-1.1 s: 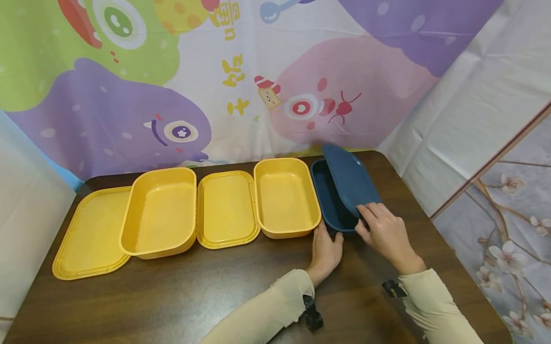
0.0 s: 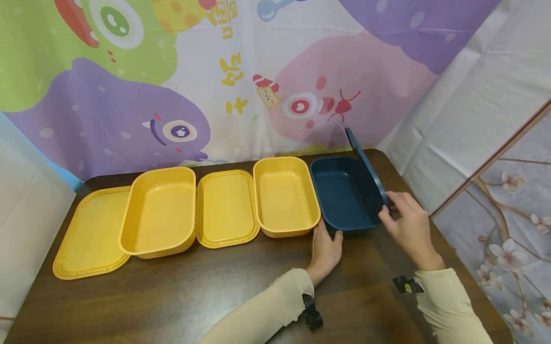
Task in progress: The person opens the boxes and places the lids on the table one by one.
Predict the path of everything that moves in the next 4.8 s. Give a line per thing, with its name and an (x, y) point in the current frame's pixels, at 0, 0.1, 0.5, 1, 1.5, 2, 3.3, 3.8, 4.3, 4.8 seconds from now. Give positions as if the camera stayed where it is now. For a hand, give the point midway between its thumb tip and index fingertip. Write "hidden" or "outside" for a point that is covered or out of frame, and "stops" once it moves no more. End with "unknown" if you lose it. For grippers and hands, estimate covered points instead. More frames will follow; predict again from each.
dark blue plastic lid: (368, 167) (370, 168) (377, 168) (388, 170) (396, 172) (397, 177) (394, 187) (391, 191) (388, 192) (387, 192)
right hand: (378, 199) (380, 198) (388, 196) (405, 193) (414, 196) (411, 199) (406, 212) (404, 221) (402, 224) (394, 214)

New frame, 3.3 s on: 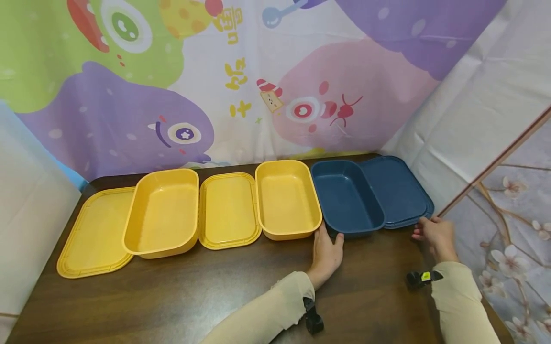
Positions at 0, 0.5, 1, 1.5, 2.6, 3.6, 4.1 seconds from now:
right hand: (408, 217) (406, 225) (403, 228) (395, 218) (377, 209) (371, 197) (353, 187)

